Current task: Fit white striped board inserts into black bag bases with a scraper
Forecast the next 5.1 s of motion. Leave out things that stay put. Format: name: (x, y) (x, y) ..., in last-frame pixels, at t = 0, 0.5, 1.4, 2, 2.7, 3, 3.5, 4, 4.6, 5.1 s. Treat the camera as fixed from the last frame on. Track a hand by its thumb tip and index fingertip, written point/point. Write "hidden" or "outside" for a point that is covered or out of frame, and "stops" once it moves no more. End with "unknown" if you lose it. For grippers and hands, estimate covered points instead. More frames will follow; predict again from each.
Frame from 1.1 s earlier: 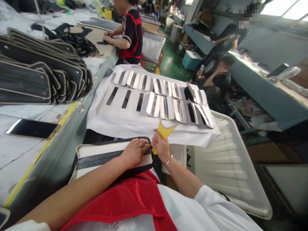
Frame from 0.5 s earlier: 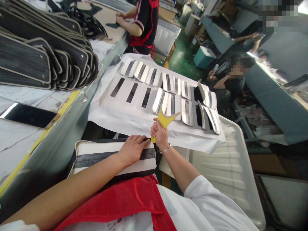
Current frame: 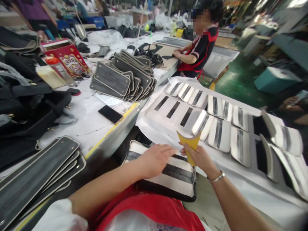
yellow plastic scraper: (190, 147) (149, 144) (140, 145) (159, 148) (140, 138) (140, 138) (140, 139) (145, 144) (152, 150) (157, 161)
black bag with white striped board insert: (162, 171) (157, 169) (156, 167) (153, 166) (154, 164) (156, 165) (158, 164) (159, 162) (157, 165) (156, 169)
left hand: (166, 158)/(177, 152) (133, 144)/(137, 141) (131, 139)/(136, 145) (129, 138)/(139, 141) (126, 135)/(134, 138) (126, 142)/(130, 145) (127, 143)/(133, 146) (131, 141)/(135, 140) (137, 145)/(139, 141) (129, 150)/(135, 143)
right hand: (184, 142)/(181, 146) (146, 145)/(147, 144) (141, 151)/(142, 150) (156, 149)/(153, 144) (130, 135)/(136, 136) (129, 138)/(135, 138) (129, 140)/(134, 140) (132, 140)/(138, 142) (141, 143)/(148, 147) (151, 153)/(156, 158)

